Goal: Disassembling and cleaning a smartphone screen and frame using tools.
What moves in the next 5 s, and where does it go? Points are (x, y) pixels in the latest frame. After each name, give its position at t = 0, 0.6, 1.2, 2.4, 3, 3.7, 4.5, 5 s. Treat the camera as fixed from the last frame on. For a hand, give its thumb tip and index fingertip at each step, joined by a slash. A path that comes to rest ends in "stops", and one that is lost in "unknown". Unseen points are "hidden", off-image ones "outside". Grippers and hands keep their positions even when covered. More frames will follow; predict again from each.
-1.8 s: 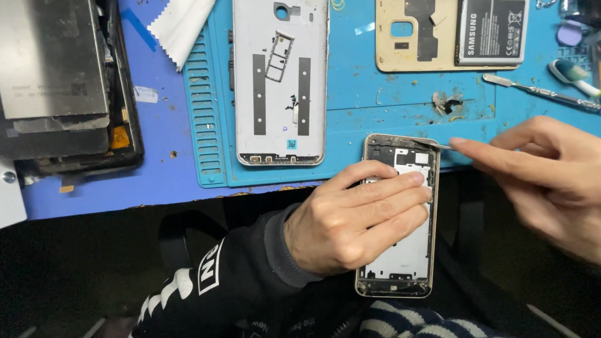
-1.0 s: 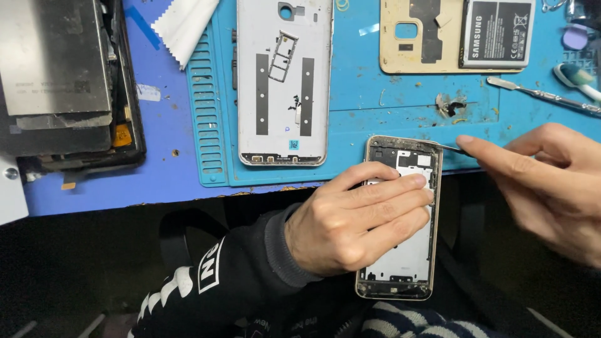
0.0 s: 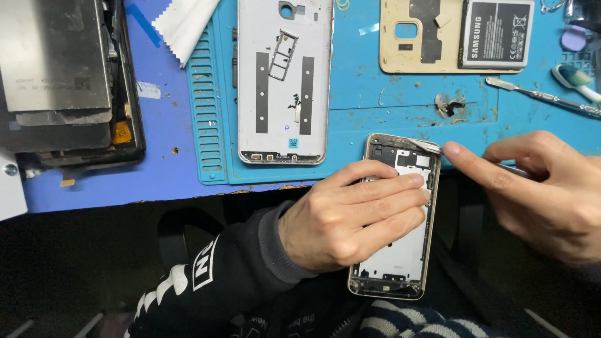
gold-rimmed smartphone frame: (395, 218) (391, 217) (392, 217) (389, 219) (396, 223) (458, 270) (464, 252) (436, 222)
metal scalpel: (502, 168) (473, 163) (472, 159) (467, 146) (560, 112) (595, 125) stops
double-ended metal spudger: (549, 99) (549, 99) (549, 99) (549, 99) (549, 99) (549, 99) outside outside
left hand: (404, 216)/(418, 205) (400, 216)/(416, 205) (396, 215)/(414, 206) (399, 220)/(414, 207) (402, 228)/(419, 213) (455, 275)/(502, 280) (428, 266)/(480, 246) (410, 238)/(446, 218)
right hand: (500, 178)/(452, 152) (485, 179)/(438, 150) (475, 170)/(428, 147) (466, 155)/(419, 140) (572, 150)/(577, 127) outside outside (530, 163)/(569, 170)

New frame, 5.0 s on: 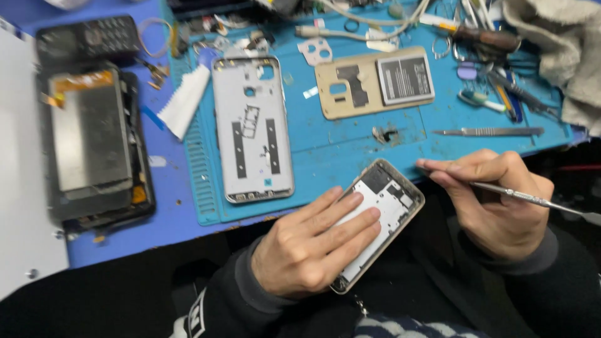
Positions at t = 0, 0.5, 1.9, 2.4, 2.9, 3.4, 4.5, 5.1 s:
gold-rimmed smartphone frame: (370, 226) (361, 217) (355, 223) (354, 229) (354, 206) (367, 202) (366, 201) (372, 198)
metal scalpel: (490, 132) (490, 132) (490, 132) (490, 132) (490, 132) (475, 138) (455, 178) (490, 134)
double-ended metal spudger: (518, 195) (462, 217) (440, 215) (486, 208) (515, 159) (468, 154) stops
left hand: (355, 243)/(374, 222) (352, 239)/(366, 214) (347, 250)/(361, 223) (344, 248)/(361, 227) (358, 256)/(362, 226) (364, 237)/(372, 225) (370, 233)/(382, 214) (370, 233)/(386, 214)
right hand: (436, 172)/(459, 172) (392, 182)/(411, 181) (406, 181)/(407, 178) (432, 175)/(417, 166) (530, 167)/(520, 156) (504, 159)/(484, 138) (497, 194)/(470, 171) (522, 144)/(501, 129)

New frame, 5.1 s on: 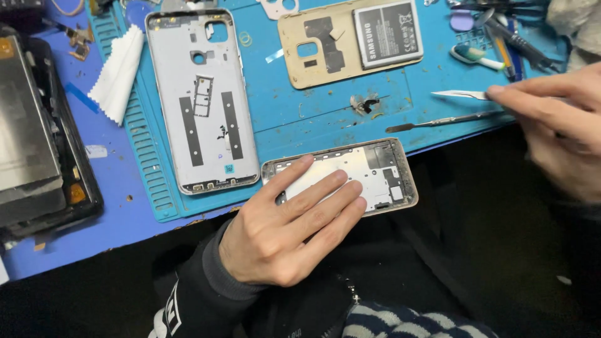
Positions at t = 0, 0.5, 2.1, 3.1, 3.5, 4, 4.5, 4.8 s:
gold-rimmed smartphone frame: (341, 180) (350, 204) (245, 243) (244, 235) (247, 232) (247, 226) (255, 229) (291, 232)
metal scalpel: (484, 96) (543, 129) hidden hidden hidden hidden hidden hidden
green and white toothbrush: (477, 58) (477, 58) (396, 159) (316, 219) (317, 185) (304, 235) (287, 178) (269, 195)
left hand: (340, 219)/(357, 198) (348, 229)/(366, 217) (198, 292)/(229, 187) (205, 264)/(238, 196) (207, 258)/(240, 187) (208, 259)/(237, 185) (203, 240)/(259, 192) (231, 219)/(295, 187)
right hand: (521, 106)/(497, 89) (420, 219)/(407, 200) (397, 180)/(395, 168) (329, 207)/(323, 202) (327, 199)/(324, 196) (318, 203)/(314, 203) (302, 194)/(298, 193) (289, 206)/(282, 208)

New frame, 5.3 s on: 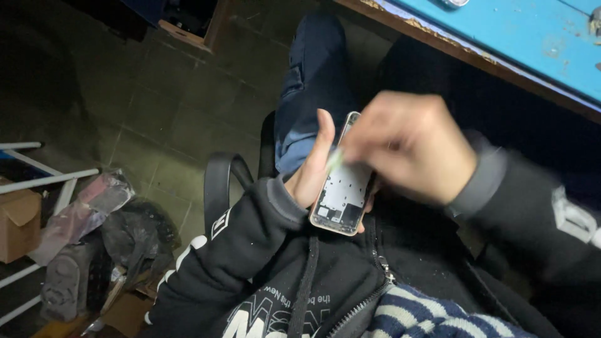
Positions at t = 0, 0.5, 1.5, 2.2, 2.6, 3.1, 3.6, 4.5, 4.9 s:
gold-rimmed smartphone frame: (347, 178) (342, 176) (328, 173) (331, 161) (322, 167) (321, 153) (286, 133) (312, 150) (323, 145)
green and white toothbrush: (335, 161) (342, 147) (363, 172) (354, 174) (380, 130) (331, 197) (367, 112) (319, 128) (331, 108)
left hand: (310, 113)/(380, 171) (305, 120)/(378, 166) (312, 126)/(354, 121) (337, 133)/(353, 122) (330, 137)/(346, 128) (326, 131)/(340, 120) (283, 106)/(300, 92) (293, 126)/(304, 94) (308, 136)/(302, 93)
right hand: (355, 149)/(347, 138) (368, 136)/(363, 126) (395, 156)/(382, 150) (383, 167)/(377, 155) (397, 155)/(382, 153) (388, 171)/(359, 167) (396, 132)/(383, 123) (351, 120)/(345, 112) (355, 111)/(351, 97)

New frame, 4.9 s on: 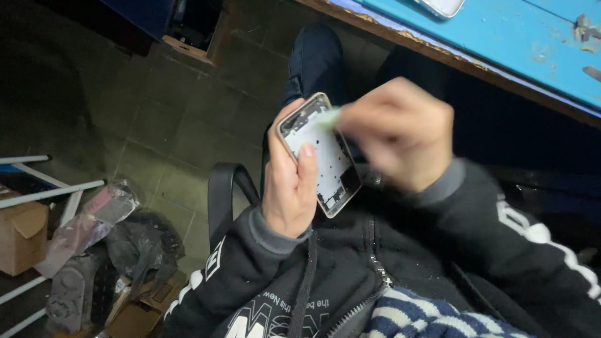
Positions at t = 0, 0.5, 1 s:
gold-rimmed smartphone frame: (320, 156) (312, 165) (290, 140)
green and white toothbrush: (328, 118) (346, 105) (354, 157)
left hand: (304, 147)/(297, 104) (296, 150)/(289, 111) (254, 143)/(284, 90)
right hand: (352, 121)/(348, 108) (370, 121)/(367, 109) (374, 156)/(370, 150)

